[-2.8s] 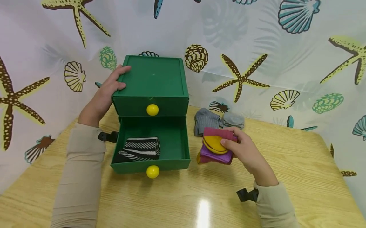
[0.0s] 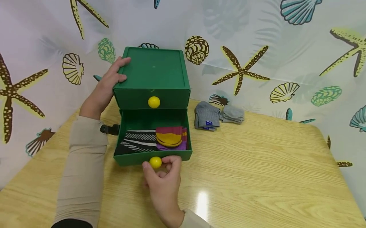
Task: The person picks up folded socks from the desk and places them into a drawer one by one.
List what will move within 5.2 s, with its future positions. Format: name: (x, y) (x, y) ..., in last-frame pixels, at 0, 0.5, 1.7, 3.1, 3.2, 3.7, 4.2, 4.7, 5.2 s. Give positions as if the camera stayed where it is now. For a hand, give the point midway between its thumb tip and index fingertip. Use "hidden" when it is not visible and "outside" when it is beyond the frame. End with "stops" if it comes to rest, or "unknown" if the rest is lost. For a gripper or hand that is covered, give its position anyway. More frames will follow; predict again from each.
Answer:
pink, yellow and purple folded socks: (171, 138) (171, 134) (168, 112) hidden hidden hidden hidden hidden hidden
green drawer with yellow knob: (153, 144) (154, 140) (154, 121) (155, 119) stops
right hand: (147, 156) (148, 150) (147, 124) (147, 120) (147, 119) (146, 116) (147, 121) (148, 129) (150, 124)

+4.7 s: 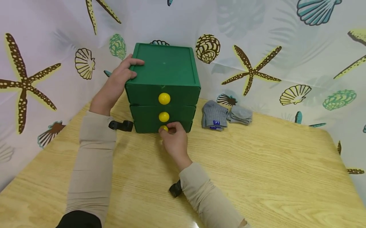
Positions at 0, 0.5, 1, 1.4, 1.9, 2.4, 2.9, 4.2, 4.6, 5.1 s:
green drawer with yellow knob: (162, 127) (161, 128) (161, 128) (161, 128) (161, 128) (161, 128) (161, 128) (163, 132) (164, 139) (166, 150)
right hand: (156, 127) (158, 121) (155, 123) (132, 118) (132, 116) (153, 123) (159, 116) (158, 137) (159, 147) (161, 163)

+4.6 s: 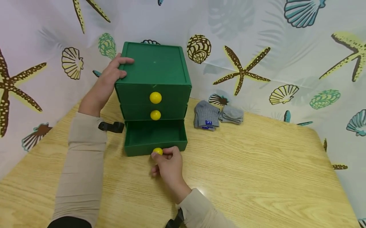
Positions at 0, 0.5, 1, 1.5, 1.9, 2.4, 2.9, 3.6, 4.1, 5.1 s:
green drawer with yellow knob: (156, 140) (158, 151) stops
light gray folded socks: (232, 115) (232, 115) (232, 115) (232, 115) (232, 116) (236, 111) (200, 125) (146, 154) stops
right hand: (151, 148) (153, 163) (185, 161) (227, 110) (222, 116) (227, 107) (191, 112) (149, 139) (151, 142) (204, 110)

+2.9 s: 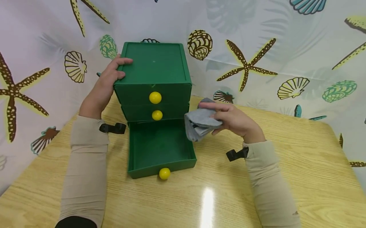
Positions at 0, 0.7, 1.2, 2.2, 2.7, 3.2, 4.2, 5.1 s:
light gray folded socks: (202, 124) (148, 155) stops
gray ribbed socks with blue label: (210, 114) (210, 114) (210, 114) (210, 114) (213, 110) (215, 107) (173, 142) (172, 139)
right hand: (194, 110) (151, 139) (153, 142) (208, 108) (209, 104) (207, 101) (165, 129) (165, 141)

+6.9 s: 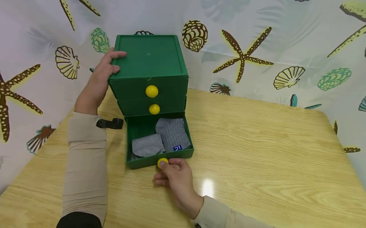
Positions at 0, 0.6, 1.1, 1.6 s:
green drawer with yellow knob: (159, 145) (158, 139) (156, 129) (155, 121)
light gray folded socks: (148, 146) (146, 136) (144, 123) hidden
gray ribbed socks with blue label: (173, 134) (171, 126) (172, 119) hidden
right hand: (157, 156) (153, 145) (150, 132) (149, 124)

